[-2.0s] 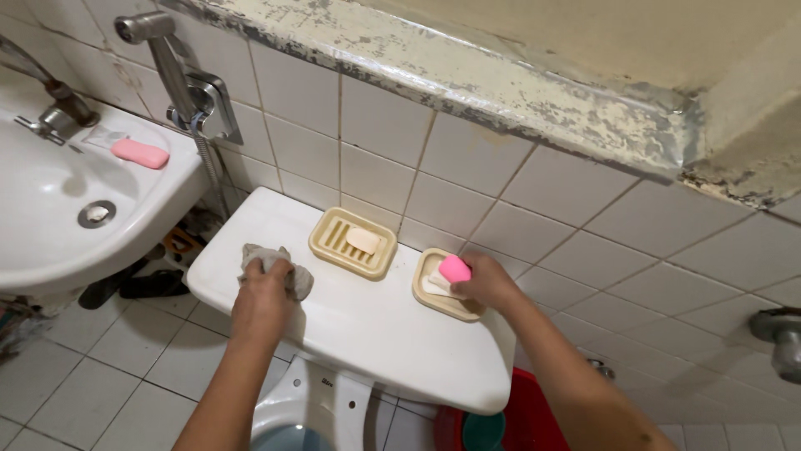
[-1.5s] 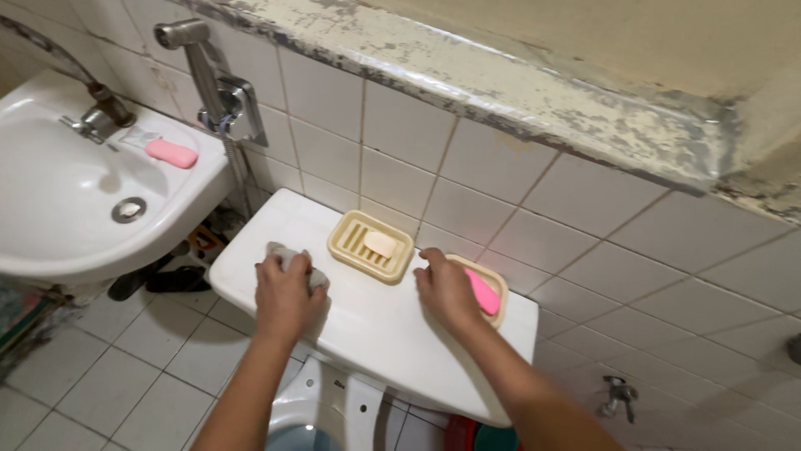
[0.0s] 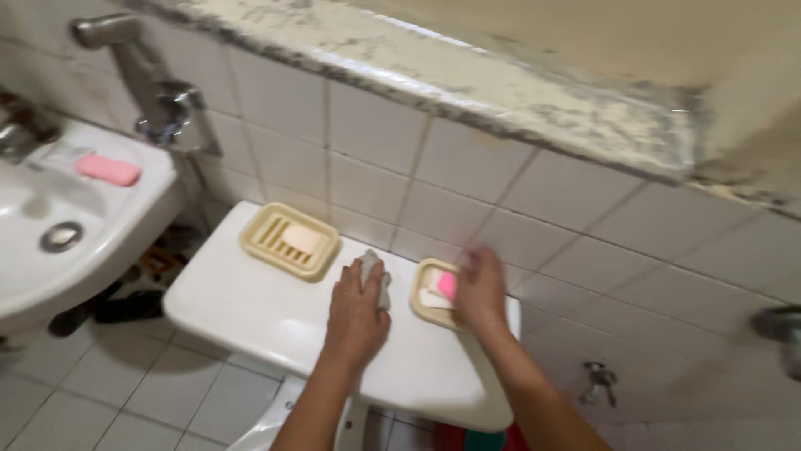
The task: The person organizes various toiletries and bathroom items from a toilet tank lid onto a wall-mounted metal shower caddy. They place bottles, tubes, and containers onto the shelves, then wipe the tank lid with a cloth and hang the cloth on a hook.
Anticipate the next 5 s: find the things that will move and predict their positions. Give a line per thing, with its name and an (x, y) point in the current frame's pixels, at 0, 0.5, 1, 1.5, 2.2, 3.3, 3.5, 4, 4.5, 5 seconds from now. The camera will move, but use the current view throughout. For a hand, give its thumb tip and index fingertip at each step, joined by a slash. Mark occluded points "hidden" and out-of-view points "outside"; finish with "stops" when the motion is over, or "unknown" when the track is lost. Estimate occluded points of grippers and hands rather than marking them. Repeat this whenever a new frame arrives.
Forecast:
bright pink soap bar: (447, 286) (447, 286) (570, 331) (560, 335) (448, 303) (409, 299) stops
grey cleaning cloth: (373, 276) (392, 273) (532, 368) (383, 321) (481, 401) (250, 438) outside outside outside outside
beige soap dish with white soap: (441, 294) (484, 309) (585, 330) (576, 334) (451, 299) (411, 286) stops
left hand: (378, 312)/(376, 263) (397, 301)/(397, 266) (542, 370)/(547, 339) (389, 358)/(391, 315) (465, 442)/(486, 409) outside/(223, 413) outside outside outside outside
right hand: (468, 270)/(472, 257) (497, 321)/(489, 319) (590, 333)/(581, 334) (580, 334)/(569, 332) (475, 307)/(468, 310) (428, 372)/(424, 357) (374, 423)/(367, 409) outside/(134, 449) outside outside/(9, 190)

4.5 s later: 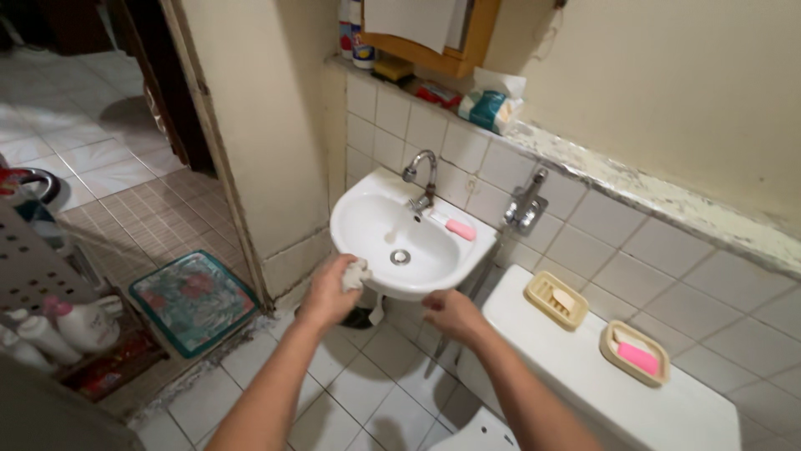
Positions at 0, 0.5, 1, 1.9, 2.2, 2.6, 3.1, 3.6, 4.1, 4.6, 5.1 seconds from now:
grey cleaning cloth: (355, 274) (367, 195) (406, 169) hidden hidden hidden hidden hidden hidden hidden hidden
small clear plastic packet: (438, 218) (439, 215) (440, 212) (481, 60) outside outside outside outside outside hidden hidden
left hand: (357, 289)/(354, 258) (365, 208)/(367, 184) (401, 186)/(406, 165) (442, 66)/(444, 70) outside outside outside outside outside (479, 41)/outside (554, 96)/(591, 142)
right hand: (426, 316)/(425, 302) (441, 224)/(444, 222) (436, 219)/(442, 207) (486, 61)/(489, 60) outside outside outside outside outside (473, 79)/(499, 84) (543, 434)/outside

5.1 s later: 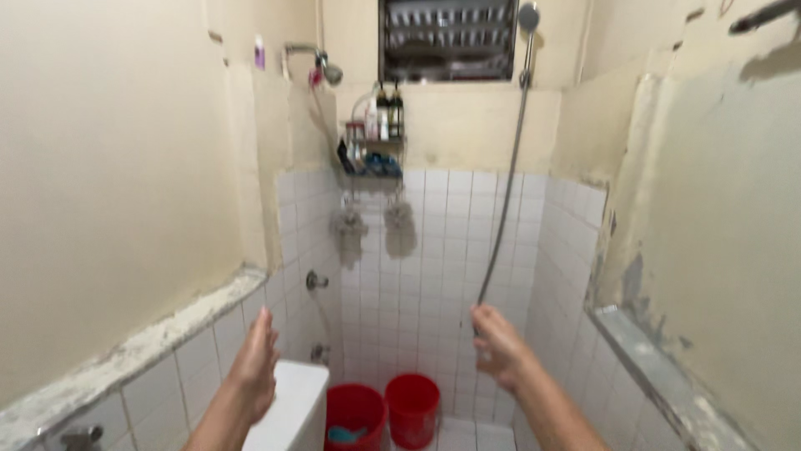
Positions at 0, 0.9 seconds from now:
left hand: (264, 315)/(264, 323) (237, 327)/(247, 339)
right hand: (474, 310)/(480, 311) (463, 318)/(462, 335)

